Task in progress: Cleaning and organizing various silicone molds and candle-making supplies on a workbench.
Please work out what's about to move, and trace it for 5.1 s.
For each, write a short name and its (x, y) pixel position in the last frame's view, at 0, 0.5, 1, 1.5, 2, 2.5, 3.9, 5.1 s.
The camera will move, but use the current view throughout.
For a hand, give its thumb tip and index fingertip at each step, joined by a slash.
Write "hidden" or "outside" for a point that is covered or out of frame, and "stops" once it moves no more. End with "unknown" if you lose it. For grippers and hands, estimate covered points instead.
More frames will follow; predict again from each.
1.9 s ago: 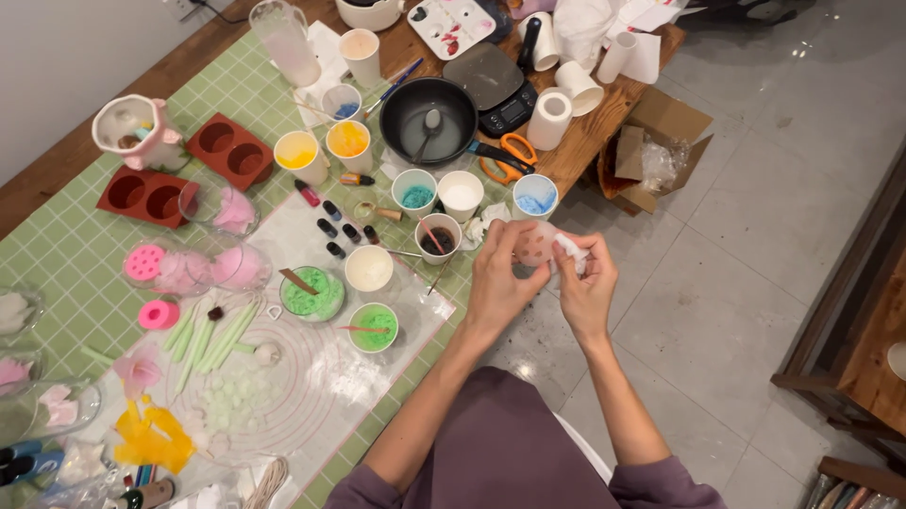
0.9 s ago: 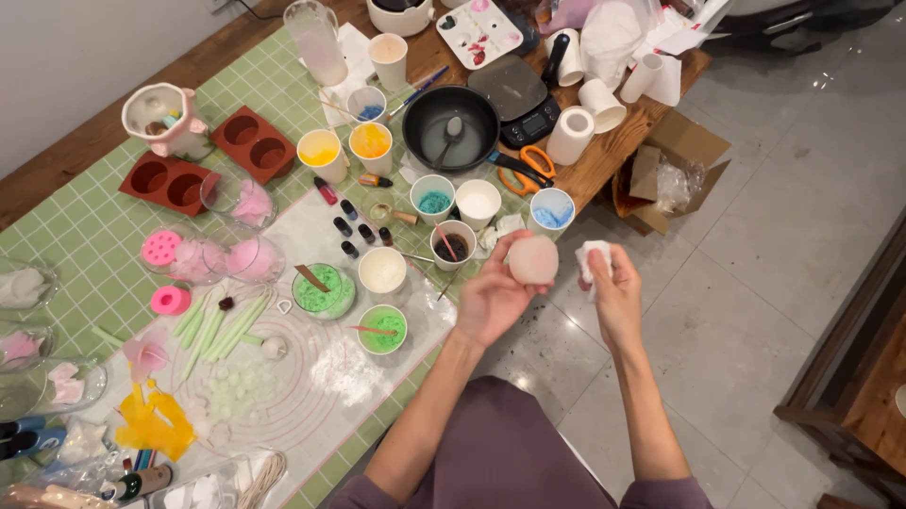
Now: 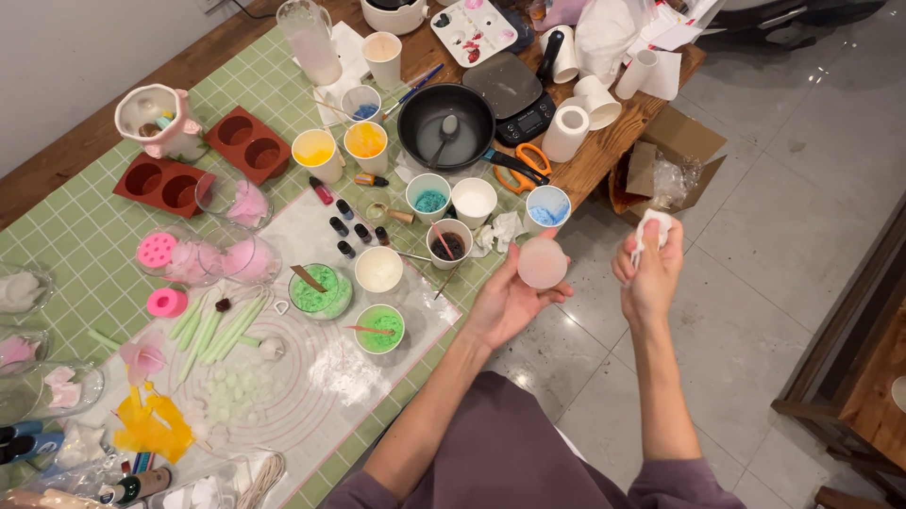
small translucent round silicone mold: (542, 263) (557, 260) (563, 265) (554, 266) (518, 263) (496, 259) (128, 276) (190, 247)
crumpled white wipe: (653, 230) (619, 277) (615, 268) (584, 279) (540, 268) (536, 263) (530, 215) (350, 174)
left hand: (513, 245)/(555, 232) (568, 290)/(545, 218) (571, 289)/(553, 235) (553, 286)/(553, 247) (509, 284)/(516, 251) (504, 279)/(492, 242) (90, 256)/(103, 237) (174, 229)/(169, 227)
right hand: (655, 222)/(648, 219) (616, 275)/(614, 265) (613, 252)/(614, 232) (569, 269)/(559, 260) (524, 258)/(516, 254) (520, 254)/(508, 251) (530, 208)/(525, 192) (353, 185)/(337, 170)

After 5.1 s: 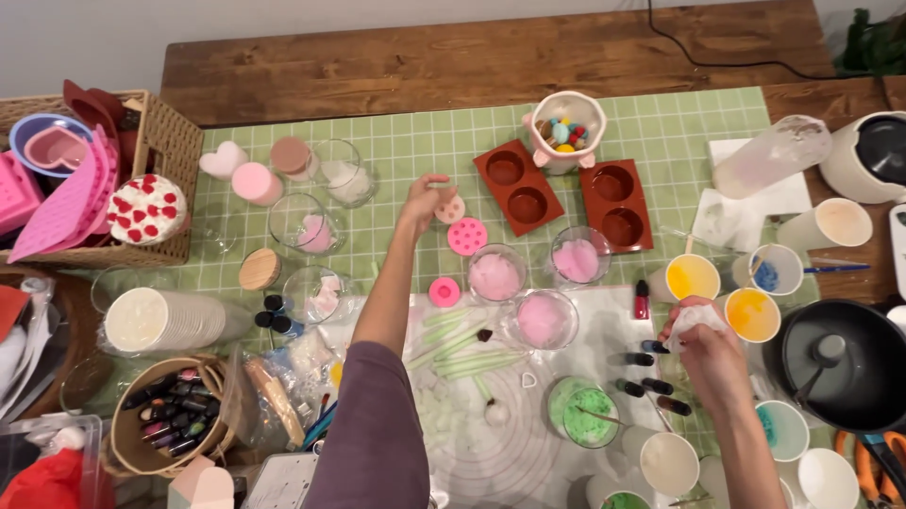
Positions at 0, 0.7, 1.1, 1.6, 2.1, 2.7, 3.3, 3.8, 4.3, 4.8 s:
small translucent round silicone mold: (450, 209) hidden hidden hidden hidden hidden hidden outside (18, 137) hidden
crumpled white wipe: (695, 324) (680, 328) (683, 326) (683, 327) (605, 304) (371, 314) (295, 266) (331, 253) (340, 259) (306, 262)
round pink silicone mold with several holes: (467, 236) (455, 250) (447, 248) (456, 250) (257, 234) outside outside outside (5, 149) outside
left hand: (453, 187)/(448, 179) (457, 254)/(446, 229) (452, 250)/(438, 208) (454, 258)/(464, 233) (301, 211)/(291, 179) outside (39, 202)/outside outside (43, 152)/outside (2, 130)/outside
right hand: (688, 337)/(682, 304) (677, 339)/(668, 309) (678, 336)/(669, 306) (680, 336)/(671, 307) (599, 297)/(585, 277) (360, 329)/(356, 298) (287, 272)/(281, 285) (322, 254)/(316, 264) (333, 263)/(330, 262) (297, 267)/(295, 266)

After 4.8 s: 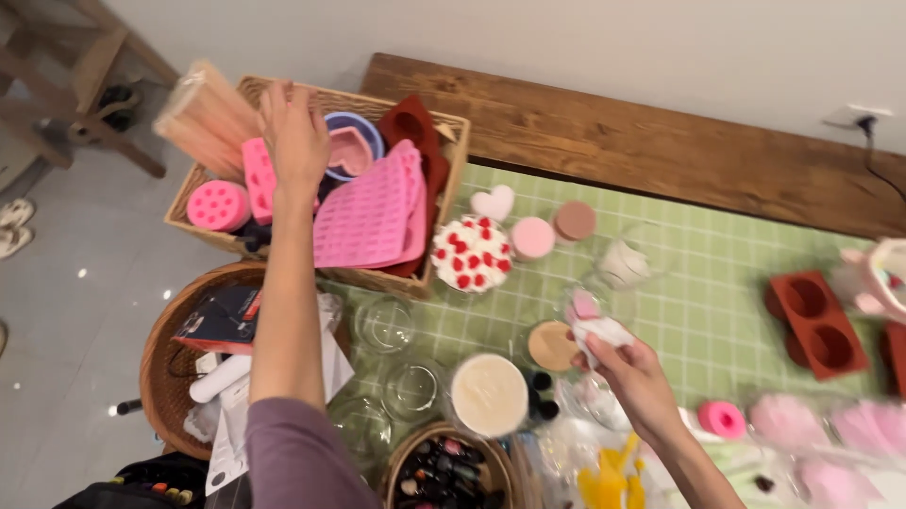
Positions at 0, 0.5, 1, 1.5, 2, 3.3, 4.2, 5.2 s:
crumpled white wipe: (600, 336) (715, 425) outside outside outside outside outside outside
round pink silicone mold with several holes: (317, 143) (370, 183) hidden hidden hidden hidden hidden hidden
red-brown two-cavity silicone mold: (817, 324) (817, 324) (817, 324) (817, 324) (732, 276) outside outside outside
left hand: (320, 113)/(316, 96) (747, 461)/(778, 432) outside (784, 345)/(783, 339) (717, 316)/(715, 300) outside outside outside
right hand: (595, 340)/(575, 334) (719, 425)/(694, 440) outside outside outside outside outside outside

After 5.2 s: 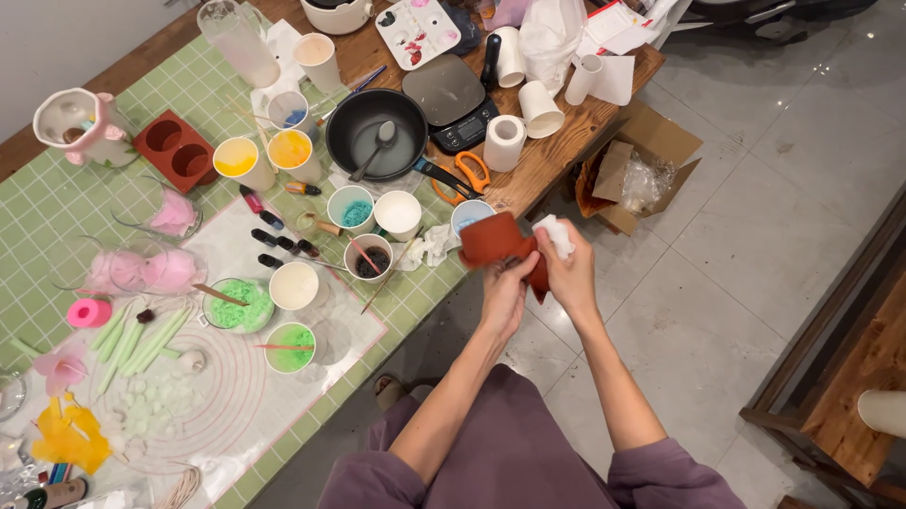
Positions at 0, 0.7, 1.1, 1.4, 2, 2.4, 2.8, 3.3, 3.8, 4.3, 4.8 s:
crumpled white wipe: (555, 235) (578, 233) (555, 265) (561, 261) (597, 242) (571, 268) (610, 254) (608, 267) (592, 275) (576, 278) (547, 269)
red-brown two-cavity silicone mold: (505, 249) (524, 238) (521, 236) (534, 238) (531, 234) (524, 241) (516, 214) (561, 262) (536, 248) (494, 208) (500, 202)
left hand: (531, 255)/(529, 239) (516, 238)/(527, 226) (523, 234)/(526, 225) (530, 231)/(537, 221) (515, 228)/(527, 211) (515, 231)/(519, 212) (520, 237)/(521, 218) (528, 267)/(530, 269) (522, 247)/(530, 264) (473, 204)/(500, 203) (494, 205)/(510, 197)
right hand: (538, 232)/(538, 236) (579, 234)/(573, 220) (542, 264)/(536, 238) (560, 258)/(556, 242) (601, 237)/(603, 219) (558, 258)/(561, 246) (606, 250)/(608, 238) (595, 259)/(595, 247) (582, 273)/(581, 268) (572, 274)/(570, 263) (564, 271)/(554, 257)

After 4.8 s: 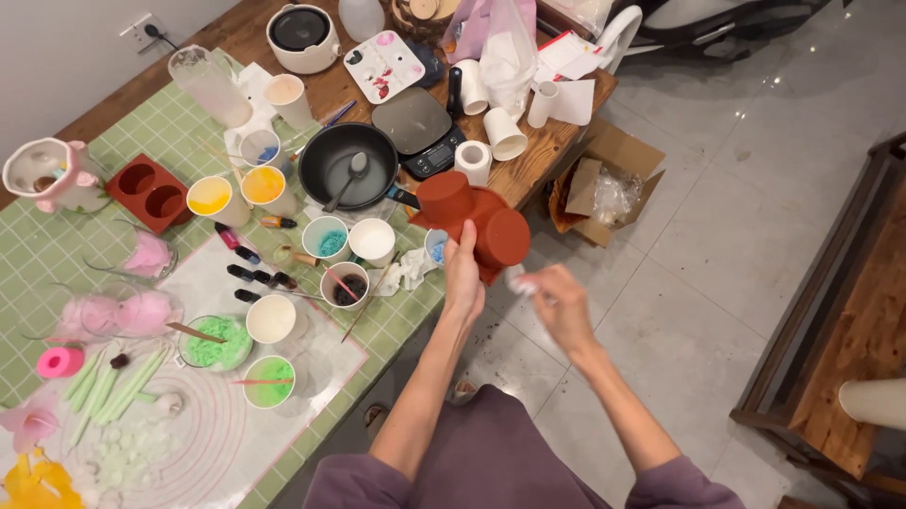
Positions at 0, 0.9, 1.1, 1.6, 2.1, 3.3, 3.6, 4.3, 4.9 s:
crumpled white wipe: (521, 283) (523, 252) (537, 271) (580, 230) (561, 251) hidden hidden (577, 245) (565, 245)
red-brown two-cavity silicone mold: (471, 222) (497, 220) (484, 214) (502, 228) (520, 224) (540, 220) (534, 246) (515, 232) (526, 262)
left hand: (466, 225)/(481, 216) (501, 229)/(514, 229) (485, 223)/(497, 222) (481, 222)/(502, 212) (499, 213)/(519, 203) (565, 245)/(571, 236) (558, 250)/(565, 250) (533, 248)/(545, 236) (550, 288)/(553, 281)
right hand: (538, 284)/(527, 271) (550, 256)/(540, 241) (557, 282)/(536, 270) (589, 239)/(578, 229) (558, 253)/(551, 246) (607, 232)/(578, 229) (594, 238)/(584, 268) (569, 264)/(570, 250) (565, 243)/(561, 243)

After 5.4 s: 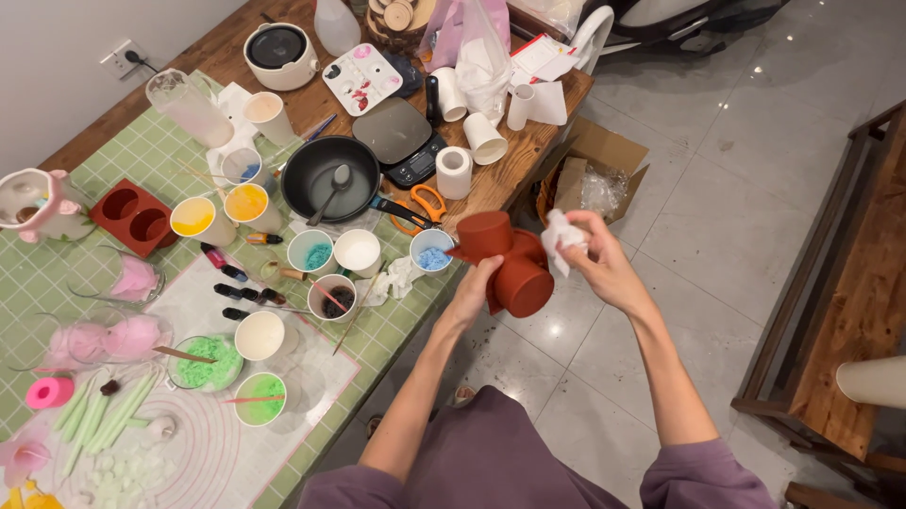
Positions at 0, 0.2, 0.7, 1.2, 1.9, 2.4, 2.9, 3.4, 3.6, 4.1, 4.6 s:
crumpled white wipe: (562, 238) (522, 263) (499, 285) (520, 243) (529, 257) (497, 266) (506, 244) (476, 260) (480, 241) (524, 251) hidden
red-brown two-cavity silicone mold: (504, 262) (514, 262) (501, 278) (472, 286) (476, 284) (466, 293) (463, 290) (468, 268) (475, 278) (480, 233) (514, 237)
left hand: (493, 255)/(505, 248) (514, 261)/(530, 256) (496, 274)/(512, 271) (459, 259)/(474, 255) (461, 268)/(473, 278) (445, 260)/(465, 248) (440, 254)/(464, 250) (473, 253)/(479, 234) (478, 259)/(485, 258) (506, 266)/(500, 219) (477, 231)/(473, 225)
right hand: (565, 242)/(561, 227) (526, 269)/(524, 254) (510, 270)/(513, 252) (536, 233)/(519, 212) (516, 261)/(516, 258) (492, 268)/(493, 268) (506, 234)/(506, 236) (487, 240)/(469, 232) (484, 230)/(472, 226) (543, 224)/(502, 214) (570, 217)/(534, 200)

